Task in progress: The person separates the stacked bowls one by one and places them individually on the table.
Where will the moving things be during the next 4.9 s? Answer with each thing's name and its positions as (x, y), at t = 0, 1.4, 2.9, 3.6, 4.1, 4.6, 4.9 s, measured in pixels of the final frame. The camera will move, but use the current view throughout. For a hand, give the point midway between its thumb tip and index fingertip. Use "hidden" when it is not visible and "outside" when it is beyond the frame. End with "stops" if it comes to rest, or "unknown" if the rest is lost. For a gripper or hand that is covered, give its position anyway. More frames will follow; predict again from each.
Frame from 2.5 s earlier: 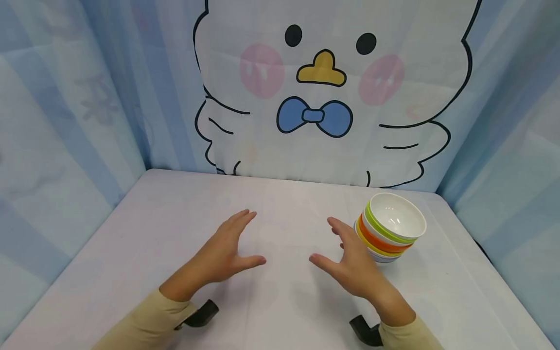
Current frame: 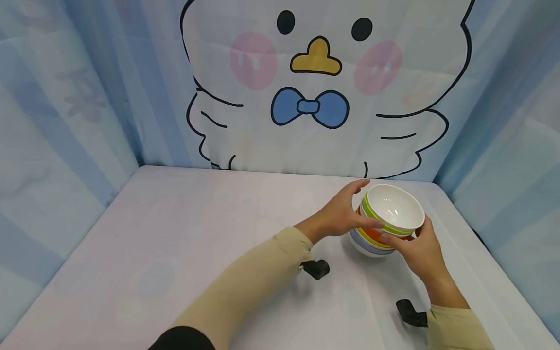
white bowl: (396, 208) (397, 206) (392, 193) (341, 173) (294, 168) (267, 168) (254, 169)
left hand: (376, 200) (391, 202) (383, 188) (335, 171) (290, 167) (263, 167) (251, 169)

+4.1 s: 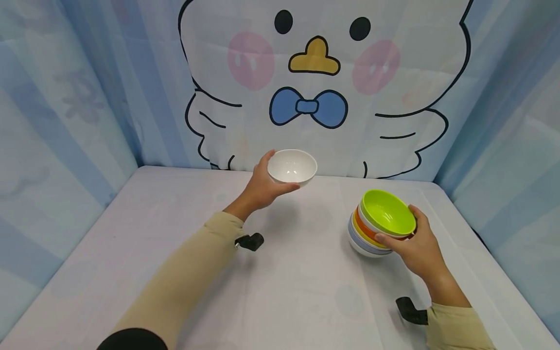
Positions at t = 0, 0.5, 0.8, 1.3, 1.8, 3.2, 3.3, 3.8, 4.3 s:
white bowl: (292, 168) (265, 168) (252, 169) (237, 170) (229, 174) (229, 179) stops
left hand: (288, 167) (262, 168) (250, 169) (234, 170) (226, 174) (228, 177) (230, 174) (288, 172) (334, 185)

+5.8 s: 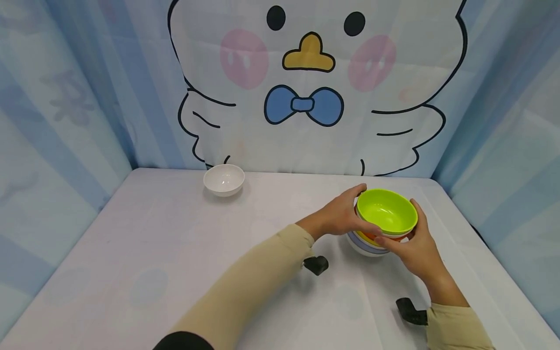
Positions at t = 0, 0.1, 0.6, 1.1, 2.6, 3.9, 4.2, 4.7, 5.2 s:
lime green bowl: (387, 212) (387, 212) (388, 212) (389, 211) (377, 191) (291, 175) (280, 177) (274, 180) (273, 183)
left hand: (374, 206) (374, 205) (379, 208) (379, 207) (368, 188) (288, 174) (277, 177) (271, 181) (269, 184)

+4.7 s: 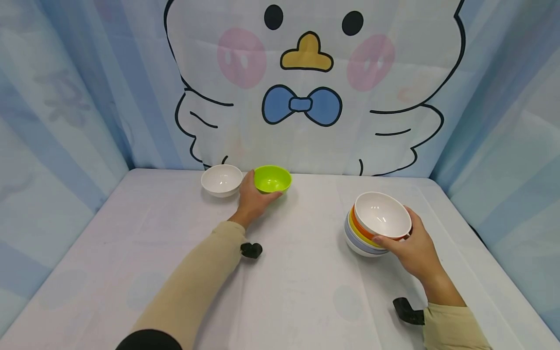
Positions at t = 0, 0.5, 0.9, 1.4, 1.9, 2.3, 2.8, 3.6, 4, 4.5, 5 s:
white bowl: (382, 216) (382, 216) (382, 216) (382, 216) (382, 216) (382, 216) (376, 222) (380, 222) (380, 218) (369, 205) (341, 192)
orange bowl: (366, 232) (366, 232) (366, 232) (366, 232) (366, 232) (366, 232) (366, 241) (372, 223) stops
left hand: (269, 181) (267, 184) (266, 184) (267, 184) (284, 173) (323, 190) (355, 207) (371, 215) (372, 210) (361, 199) (333, 189)

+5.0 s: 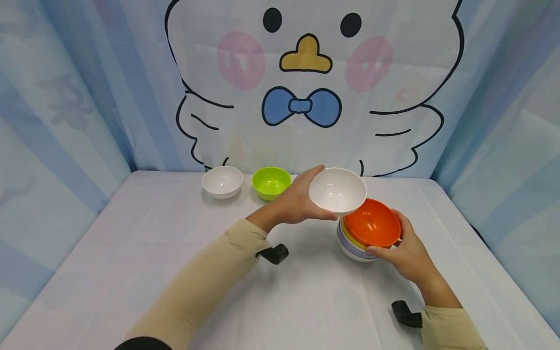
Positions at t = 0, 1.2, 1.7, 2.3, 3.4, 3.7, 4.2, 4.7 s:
white bowl: (338, 192) (250, 193) (227, 203) (214, 212) (211, 215) stops
left hand: (332, 190) (247, 194) (224, 203) (211, 211) (208, 216) (208, 215) (216, 200) (279, 212)

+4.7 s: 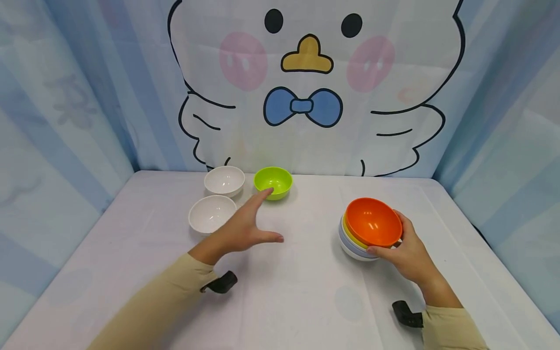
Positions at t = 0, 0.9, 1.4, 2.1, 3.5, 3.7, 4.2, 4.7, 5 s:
orange bowl: (374, 223) (374, 223) (375, 222) (376, 223) (334, 190) (318, 192) (292, 201) (283, 214) (279, 216)
left hand: (281, 211) (355, 214) (370, 217) (372, 218) (330, 187) (315, 188) (290, 198) (281, 210) (279, 213)

